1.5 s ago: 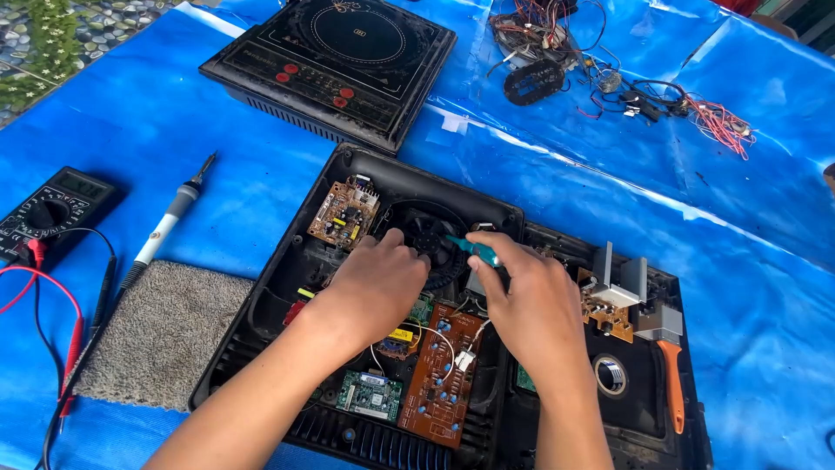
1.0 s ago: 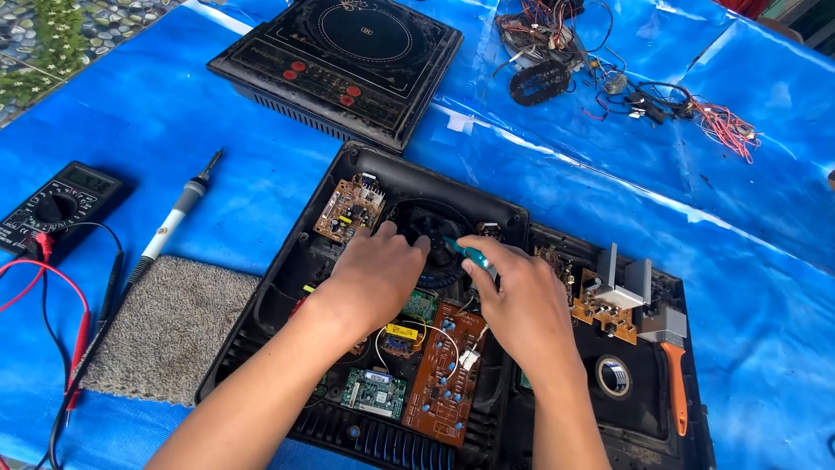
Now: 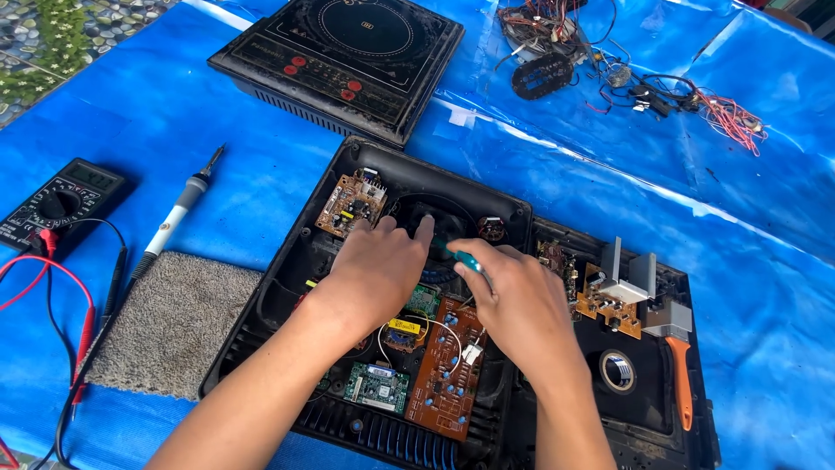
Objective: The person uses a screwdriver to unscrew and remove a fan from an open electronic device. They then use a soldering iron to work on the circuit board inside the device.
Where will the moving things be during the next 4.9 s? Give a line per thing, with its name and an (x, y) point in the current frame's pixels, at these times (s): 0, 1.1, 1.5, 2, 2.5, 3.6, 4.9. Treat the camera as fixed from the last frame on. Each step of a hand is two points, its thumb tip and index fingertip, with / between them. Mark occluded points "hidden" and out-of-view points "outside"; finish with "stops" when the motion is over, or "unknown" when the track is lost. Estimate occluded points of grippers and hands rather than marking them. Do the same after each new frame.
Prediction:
right hand: (467, 271)/(445, 246) (473, 269)/(452, 242) (482, 271)/(461, 244) (471, 276)/(454, 245) (481, 267)/(463, 240) (482, 263)/(468, 239) (471, 261)/(456, 240)

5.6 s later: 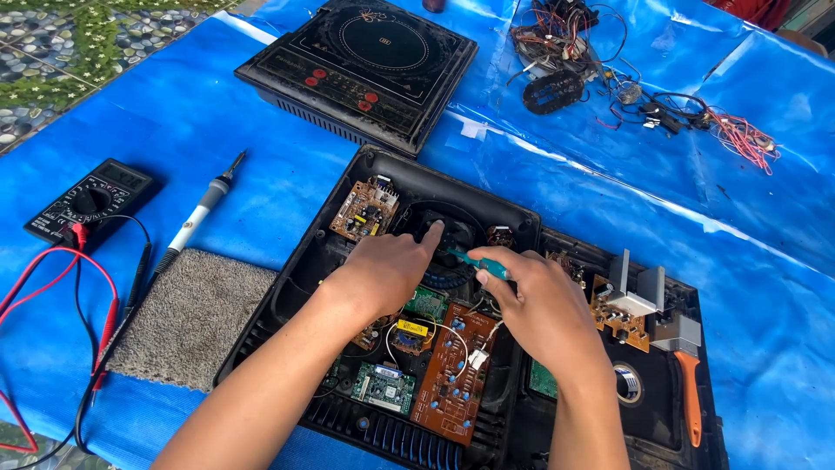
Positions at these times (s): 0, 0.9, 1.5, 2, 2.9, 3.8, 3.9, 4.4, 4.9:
right hand: (490, 274)/(474, 251) (483, 268)/(467, 250) (478, 270)/(459, 250) (482, 279)/(466, 258) (483, 277)/(463, 260) (485, 277)/(466, 260) (476, 276)/(458, 258) (486, 280)/(463, 265) (474, 276)/(454, 258)

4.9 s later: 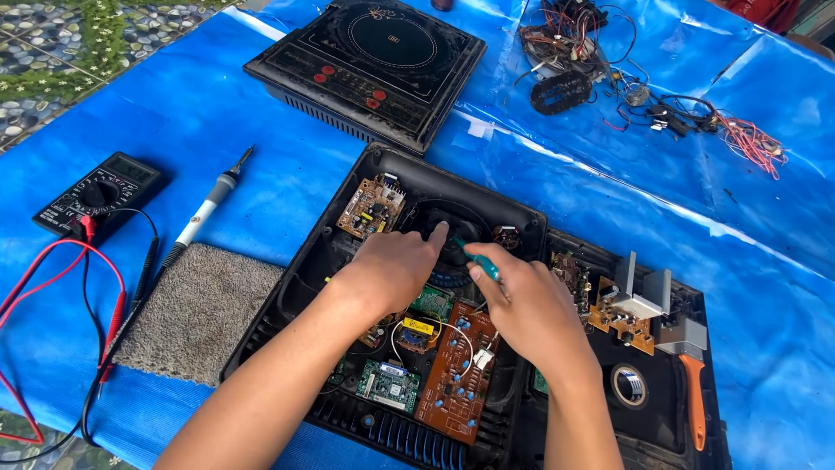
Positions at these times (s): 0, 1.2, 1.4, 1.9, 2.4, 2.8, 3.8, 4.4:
teal-handled screwdriver: (478, 258) (478, 262) (490, 260) (486, 256) (486, 258) (501, 242) (498, 246) (497, 249)
left hand: (409, 263)/(442, 232) (407, 262)/(438, 233) (408, 263)/(439, 233) (409, 262)/(439, 235) (402, 280)/(444, 224) (405, 275)/(446, 225) (406, 276)/(447, 227) (407, 264)/(437, 239)
right hand: (482, 275)/(462, 256) (489, 276)/(466, 255) (501, 277)/(483, 259) (488, 270)/(469, 244) (479, 272)/(472, 248) (491, 256)/(493, 234) (481, 249)/(485, 244) (485, 242)/(478, 239)

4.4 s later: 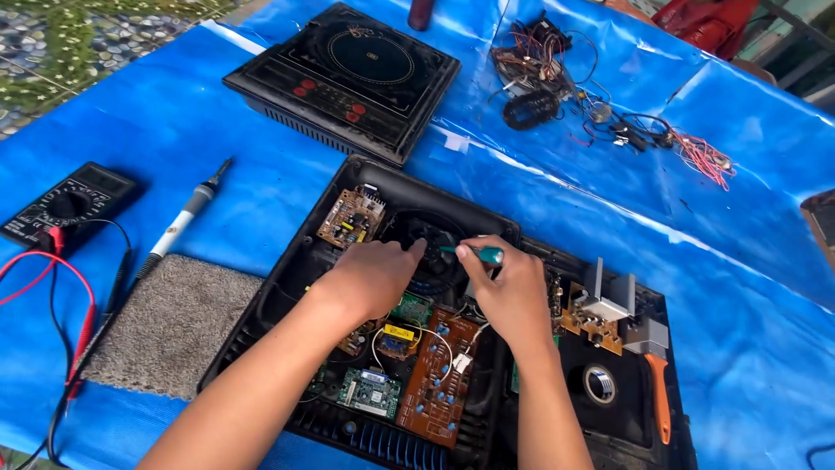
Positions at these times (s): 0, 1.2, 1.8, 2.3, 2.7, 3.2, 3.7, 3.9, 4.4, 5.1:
left hand: (389, 271)/(418, 246) (393, 280)/(426, 240) (393, 277)/(428, 239) (395, 279)/(426, 241) (385, 284)/(426, 238) (388, 272)/(415, 244) (391, 291)/(423, 239) (389, 282)/(424, 237) stops
right hand: (464, 247)/(457, 245) (462, 247)/(467, 253) (456, 251)/(461, 251) (450, 255)/(452, 258) (451, 256)/(456, 278) (468, 254)/(460, 259) (453, 251)/(451, 252) (459, 249)/(455, 259) stops

